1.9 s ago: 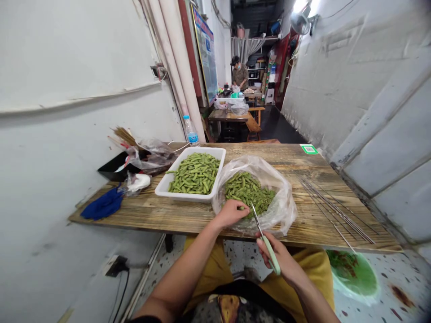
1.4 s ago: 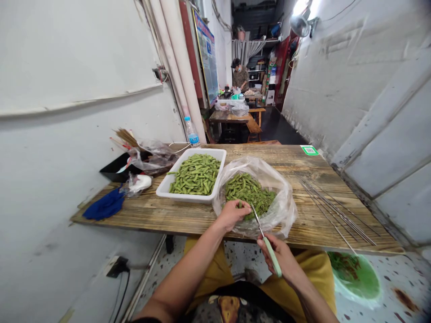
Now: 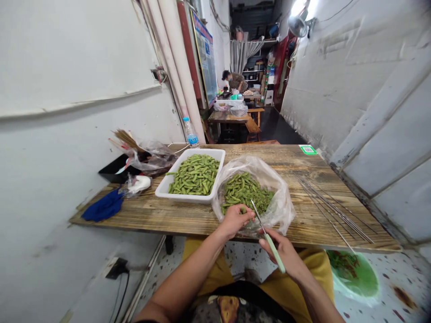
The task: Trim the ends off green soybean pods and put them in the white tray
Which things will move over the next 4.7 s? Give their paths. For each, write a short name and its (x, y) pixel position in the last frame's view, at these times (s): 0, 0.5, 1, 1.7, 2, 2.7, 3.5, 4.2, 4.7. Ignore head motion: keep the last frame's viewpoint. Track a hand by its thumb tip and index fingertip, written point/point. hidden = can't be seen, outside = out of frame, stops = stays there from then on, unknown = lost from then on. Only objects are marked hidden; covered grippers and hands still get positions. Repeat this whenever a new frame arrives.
small handful of green soybean pods: (248, 213) (226, 194) (235, 201) (248, 212) (250, 213) (248, 209) (246, 204) (248, 210) (192, 158)
left hand: (258, 212)/(252, 215) (236, 191)/(234, 193) (236, 202)/(237, 203) (250, 212)/(253, 214) (250, 215)/(250, 217) (251, 216)/(248, 218) (254, 204)/(249, 205) (256, 208)/(248, 209) (196, 156)/(194, 150)

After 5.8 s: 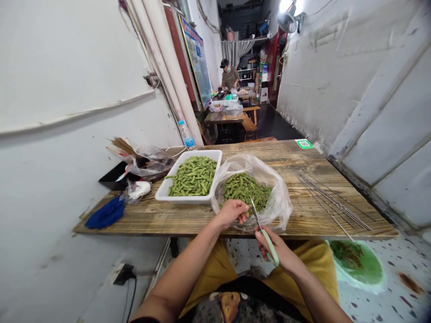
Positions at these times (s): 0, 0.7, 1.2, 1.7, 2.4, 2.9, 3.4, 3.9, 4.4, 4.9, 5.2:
small handful of green soybean pods: (247, 210) (245, 205) (249, 210) (237, 200) (236, 195) (246, 202) (247, 205) (243, 200) (240, 196) (248, 208) (249, 205)
left hand: (253, 207)/(248, 213) (252, 202)/(248, 205) (254, 205)/(249, 207) (238, 196)/(236, 196) (240, 192)/(239, 197) (253, 202)/(250, 202) (252, 204)/(251, 208) (236, 195)/(239, 192) (246, 190)/(244, 193) (254, 206)/(252, 211) (255, 204)/(252, 204)

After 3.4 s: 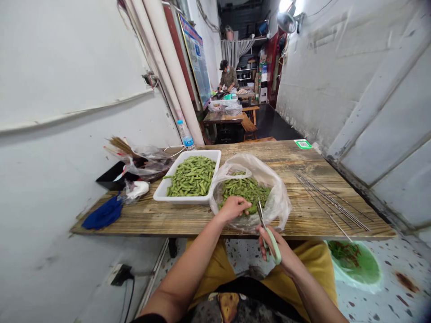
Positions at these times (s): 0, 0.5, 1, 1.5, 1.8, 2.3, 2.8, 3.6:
small handful of green soybean pods: (246, 205) (242, 201) (239, 196) (247, 209) (248, 205) (249, 209) (232, 194) (245, 208)
left hand: (251, 204)/(250, 208) (235, 195)/(238, 192) (245, 190)/(243, 194) (253, 207)/(251, 211) (254, 204)/(251, 204) (256, 205)/(251, 204) (235, 189)/(235, 188) (250, 207)/(245, 211)

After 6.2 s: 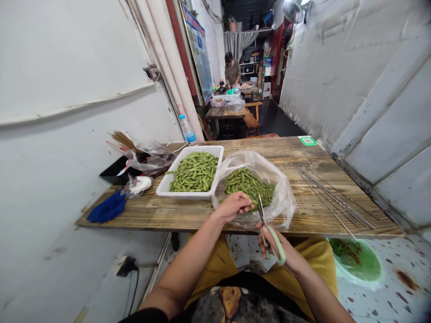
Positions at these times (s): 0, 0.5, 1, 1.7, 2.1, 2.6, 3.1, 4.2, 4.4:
small handful of green soybean pods: (249, 204) (251, 207) (186, 160) hidden hidden hidden hidden hidden hidden
small handful of green soybean pods: hidden hidden hidden (243, 204) (248, 208) (247, 201) (250, 210) (247, 197) (247, 195)
left hand: (255, 202)/(248, 202) (255, 202)/(247, 203) (204, 163)/(203, 160) (245, 204)/(247, 203) (253, 209)/(250, 213) (252, 198)/(248, 199) (254, 205)/(247, 206) (240, 190)/(240, 191) (251, 197)/(251, 195)
right hand: (262, 228)/(257, 228) (262, 226)/(260, 230) (260, 228)/(258, 228) (258, 235)/(255, 229) (257, 237)/(255, 229) (263, 229)/(259, 229) stops

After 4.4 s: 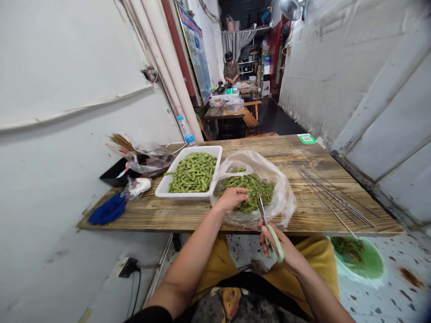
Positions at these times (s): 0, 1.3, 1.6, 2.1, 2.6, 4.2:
small handful of green soybean pods: (245, 195) (246, 199) (250, 203) (183, 155) hidden hidden
left hand: (249, 197)/(250, 194) (252, 195)/(248, 198) (257, 202)/(251, 205) (184, 155)/(185, 151) (233, 192)/(234, 190) (252, 201)/(248, 198)
right hand: (262, 227)/(258, 227) (262, 228)/(257, 230) (259, 226)/(260, 232) (261, 227)/(257, 226) (260, 228)/(257, 227) (257, 233)/(261, 237)

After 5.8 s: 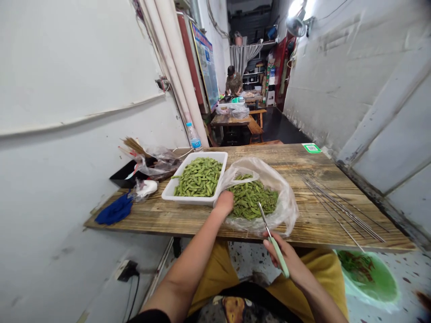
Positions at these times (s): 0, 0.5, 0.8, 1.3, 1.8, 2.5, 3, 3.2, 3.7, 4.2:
small handful of green soybean pods: hidden (247, 207) (249, 208) (251, 203) (252, 208) (195, 167) hidden hidden hidden hidden
green soybean pod: hidden hidden hidden hidden hidden hidden hidden (239, 198) (250, 213) (252, 211)
left hand: (234, 201)/(234, 201) (253, 211)/(254, 209) (256, 214)/(257, 214) (256, 203)/(251, 205) (261, 209)/(252, 209) (203, 169)/(204, 164) (236, 197)/(238, 196) (242, 200)/(242, 200) (255, 211)/(253, 211) (257, 213)/(256, 213)

